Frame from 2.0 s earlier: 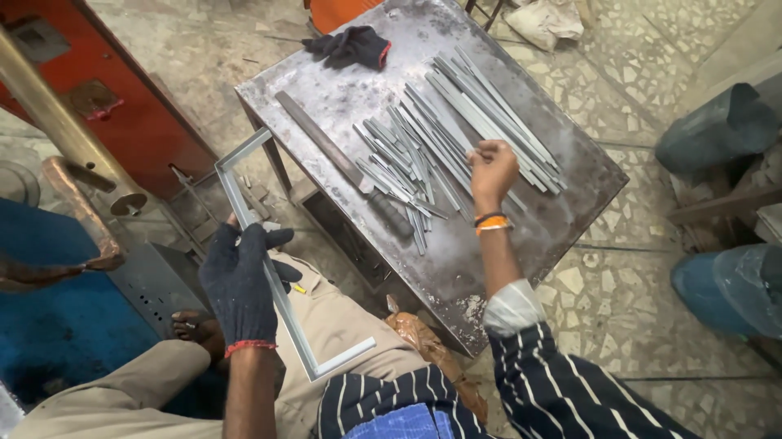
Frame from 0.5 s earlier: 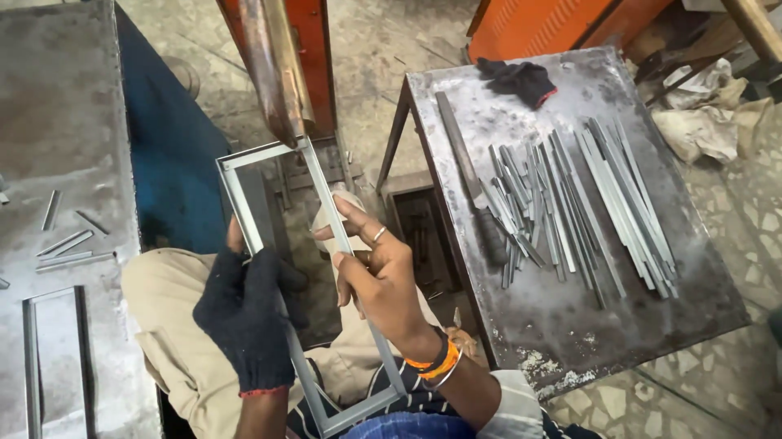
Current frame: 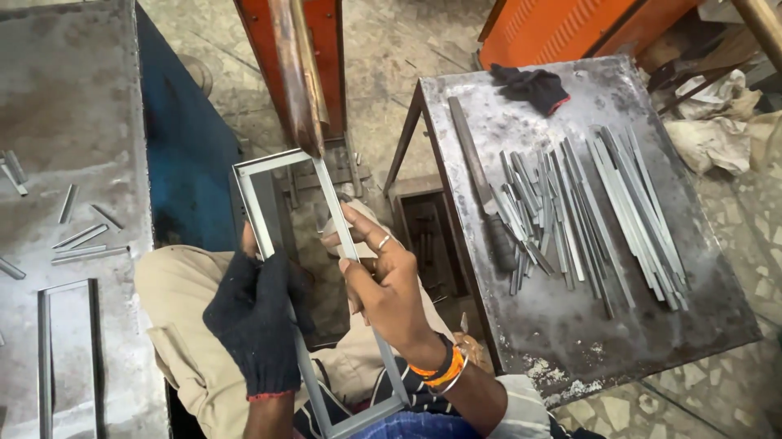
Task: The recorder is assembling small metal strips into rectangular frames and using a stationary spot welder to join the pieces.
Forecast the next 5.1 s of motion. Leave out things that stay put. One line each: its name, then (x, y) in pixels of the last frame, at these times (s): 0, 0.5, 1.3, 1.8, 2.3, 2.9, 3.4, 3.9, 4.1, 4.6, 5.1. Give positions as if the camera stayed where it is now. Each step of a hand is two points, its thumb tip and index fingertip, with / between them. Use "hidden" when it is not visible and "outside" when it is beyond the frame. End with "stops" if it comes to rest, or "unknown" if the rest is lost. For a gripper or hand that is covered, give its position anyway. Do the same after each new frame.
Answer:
rectangular metal frame: (320, 290) (322, 271) (437, 144) (433, 161) (439, 165) (408, 210) (274, 267) (205, 266) (192, 260) (186, 254) (176, 239)
long metal strip: (357, 271) (362, 251) hidden hidden hidden hidden hidden hidden hidden hidden hidden
left hand: (275, 262)/(247, 224) (285, 241)/(256, 209) (334, 179)/(310, 160) (325, 176)/(314, 151) (326, 180)/(312, 160) (311, 204)/(329, 207) (282, 200)/(313, 208) (204, 198)/(260, 231) (207, 182)/(257, 231) (213, 166)/(256, 215) (203, 158)/(244, 208)
right hand: (346, 264)/(344, 207) (351, 241)/(348, 184) (355, 146)/(347, 130) (360, 157)/(340, 141) (365, 159)/(343, 145) (337, 190)/(319, 173) (358, 189)/(359, 168) (343, 213)/(352, 174) (329, 216)/(340, 177) (331, 199)/(337, 177) (325, 184)/(329, 163)

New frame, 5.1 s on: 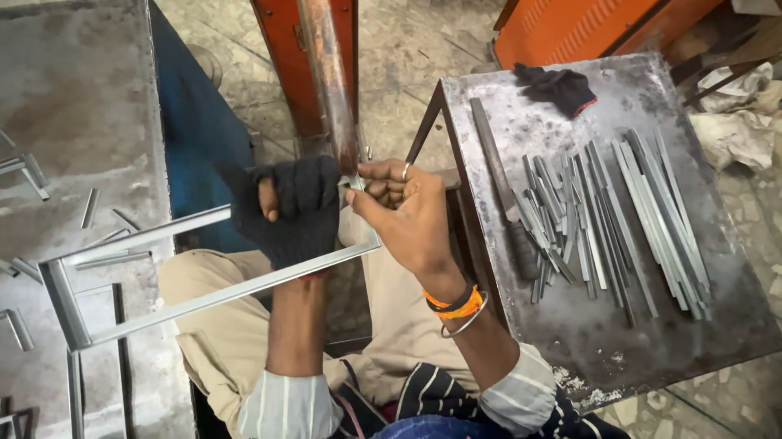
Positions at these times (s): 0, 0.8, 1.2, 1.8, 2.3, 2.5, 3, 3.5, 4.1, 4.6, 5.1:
rectangular metal frame: (210, 262) (232, 266) (187, 246) (97, 372) stops
short metal strip: hidden hidden hidden hidden hidden hidden (569, 223) (519, 220) (438, 215) (434, 227) (431, 231)
left hand: (231, 170)/(271, 221) (253, 197)/(268, 203) (167, 259)/(152, 280) (176, 291)/(170, 288) (443, 233)/(439, 233) (462, 226)/(462, 227) (487, 226)/(486, 229) (464, 208)/(469, 219) (439, 209)/(443, 204) stops
right hand: (352, 195)/(356, 173) (366, 209)/(387, 181) (307, 274)/(312, 270) (366, 256)/(368, 253) (549, 224)/(551, 225) (571, 212)/(576, 214) (563, 207)/(565, 210) (580, 210)/(583, 211) (594, 205)/(602, 207) (586, 210)/(588, 208) (579, 206)/(589, 209)

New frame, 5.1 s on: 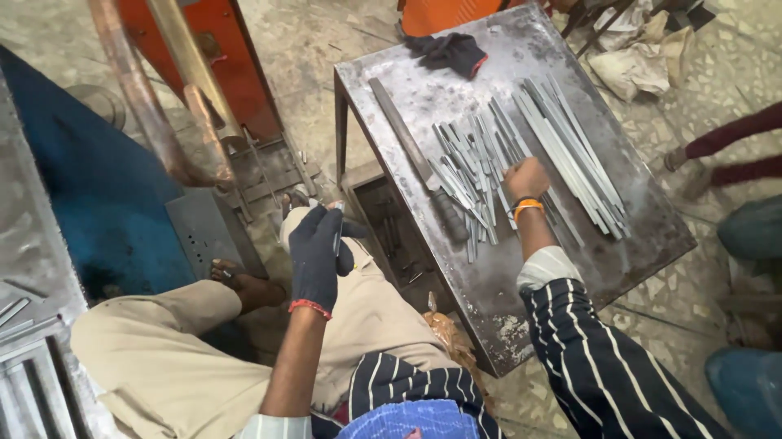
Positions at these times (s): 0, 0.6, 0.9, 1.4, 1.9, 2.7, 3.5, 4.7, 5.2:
short metal strip: (338, 232) (252, 235) (201, 241) (192, 216) (206, 213) hidden hidden hidden hidden
rectangular metal frame: hidden hidden hidden hidden hidden (310, 189) (193, 283) (178, 298) (127, 327)
long metal strip: (528, 180) (477, 178) (343, 170) (320, 175) (333, 174) hidden hidden hidden hidden
short metal strip: hidden hidden hidden hidden hidden hidden hidden (459, 154) (287, 239)
left hand: (335, 208)/(345, 207) (261, 246)/(255, 214) (207, 252)/(190, 225) (202, 230)/(181, 201) (211, 220)/(199, 203) (199, 233)/(146, 199) (262, 256)/(266, 250) (242, 249)/(258, 240) (195, 267)/(213, 255)
right hand: (507, 170)/(516, 170) (492, 112)/(490, 106) (323, 162)/(311, 160) (288, 181)/(268, 176) (281, 192)/(275, 180) (275, 207)/(276, 187) (327, 241)/(325, 235) (437, 154)/(441, 151) (279, 243)/(275, 214)

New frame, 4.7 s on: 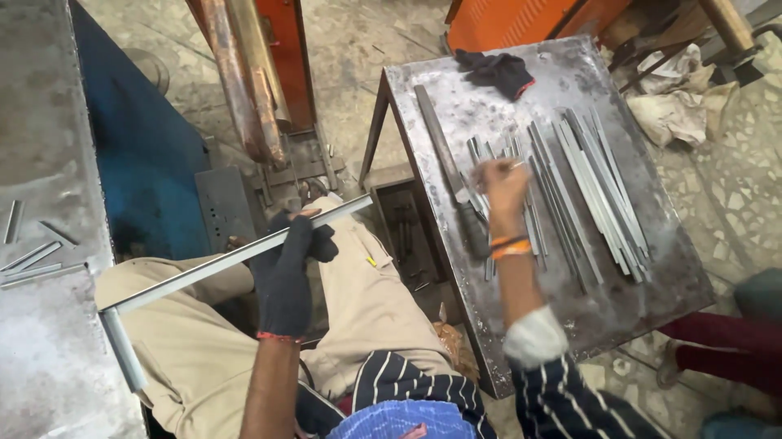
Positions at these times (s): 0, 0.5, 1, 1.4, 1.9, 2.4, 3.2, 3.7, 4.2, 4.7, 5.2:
rectangular metal frame: (238, 256) (196, 273) (167, 276) (133, 260) (133, 244) (150, 249) (321, 244) (359, 251) (371, 253) (375, 254) (379, 258)
short metal strip: (503, 168) (346, 218) (326, 217) (301, 196) (296, 184) hidden hidden hidden hidden hidden hidden
left hand: (302, 221)/(316, 215) (262, 229)/(277, 221) (234, 228)/(253, 221) (199, 211)/(222, 205) (197, 196)/(219, 191) (208, 205)/(231, 198) (344, 231)/(338, 221) (357, 194)/(356, 182) (372, 200)/(368, 182) (374, 202)/(373, 187) (378, 204)/(378, 193)
right hand: (482, 165)/(486, 163) (339, 220)/(339, 193) (318, 216)/(318, 190) (293, 199)/(292, 171) (287, 181)/(288, 160) (288, 189)/(315, 132) (417, 202)/(424, 175) (542, 191)/(545, 190) (546, 188)/(549, 187) (546, 188)/(549, 182) (548, 187)/(555, 190)

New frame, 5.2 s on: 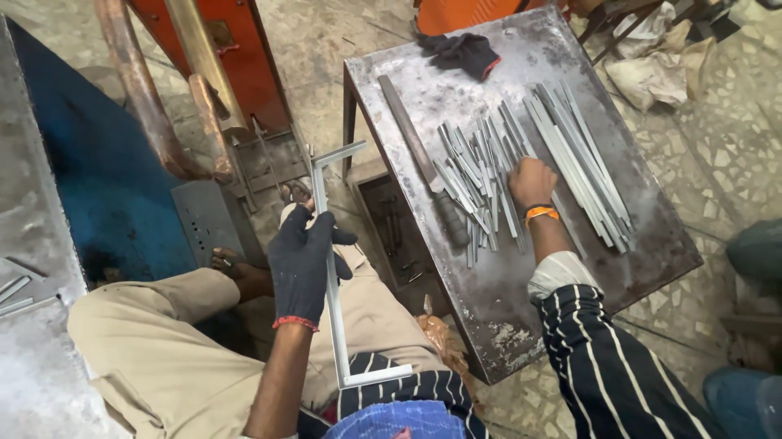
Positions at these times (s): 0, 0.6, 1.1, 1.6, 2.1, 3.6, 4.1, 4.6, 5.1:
rectangular metal frame: (334, 271) (296, 287) (192, 344) (224, 328) (226, 329) (329, 160) (336, 170) (328, 217) (211, 289)
long metal strip: (540, 183) (474, 206) (291, 294) (246, 309) (250, 316) hidden hidden hidden hidden
left hand: (325, 216)/(327, 203) (284, 235)/(263, 195) (164, 292)/(128, 256) (165, 295)/(133, 260) (168, 295)/(141, 260) (216, 198)/(215, 196) (218, 202)/(214, 199) (264, 227)/(269, 214) (269, 223)/(271, 209)
right hand: (513, 172)/(521, 174) (480, 157)/(510, 125) (262, 234)/(261, 175) (216, 248)/(210, 190) (222, 250)/(210, 191) (251, 174)/(230, 161) (255, 181)/(234, 168) (232, 222)/(210, 200) (188, 256)/(163, 233)

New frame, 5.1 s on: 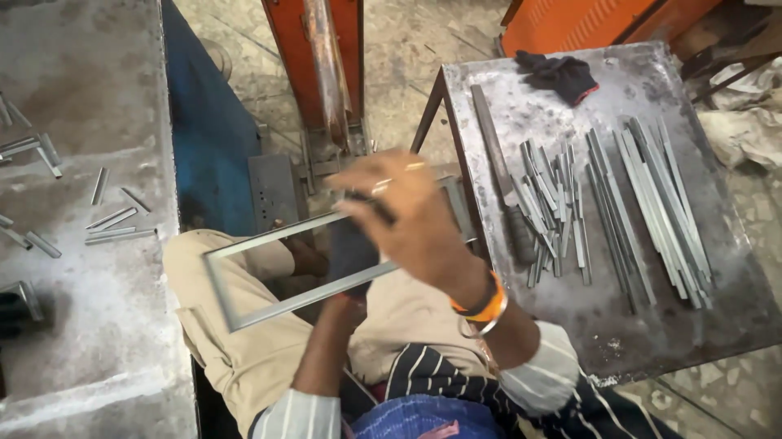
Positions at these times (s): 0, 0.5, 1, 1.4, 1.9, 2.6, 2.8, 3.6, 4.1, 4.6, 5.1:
rectangular metal frame: (340, 252) (277, 263) (243, 262) (238, 263) (246, 256) (246, 265) (226, 281) (90, 350) (90, 350) hidden hidden
long metal strip: hidden hidden hidden hidden hidden hidden hidden hidden (616, 243) (619, 231) (458, 226)
left hand: (381, 205)/(382, 193) (270, 194)/(313, 204) (205, 194)/(255, 244) (203, 195)/(255, 246) (204, 185)/(256, 239) (212, 194)/(261, 245) (201, 205)/(247, 257) (114, 361)/(108, 356) (369, 235)/(363, 230) (396, 235)/(392, 227) (447, 203)/(449, 199)
right hand: (341, 218)/(330, 192) (391, 203)/(397, 165) (361, 199)/(364, 168) (365, 194)/(367, 171) (365, 183)/(365, 159) (367, 195)/(372, 161) (354, 206)/(375, 179) (344, 277)/(346, 269) (544, 220)/(550, 215) (603, 220)/(610, 220) (462, 238)/(468, 234)

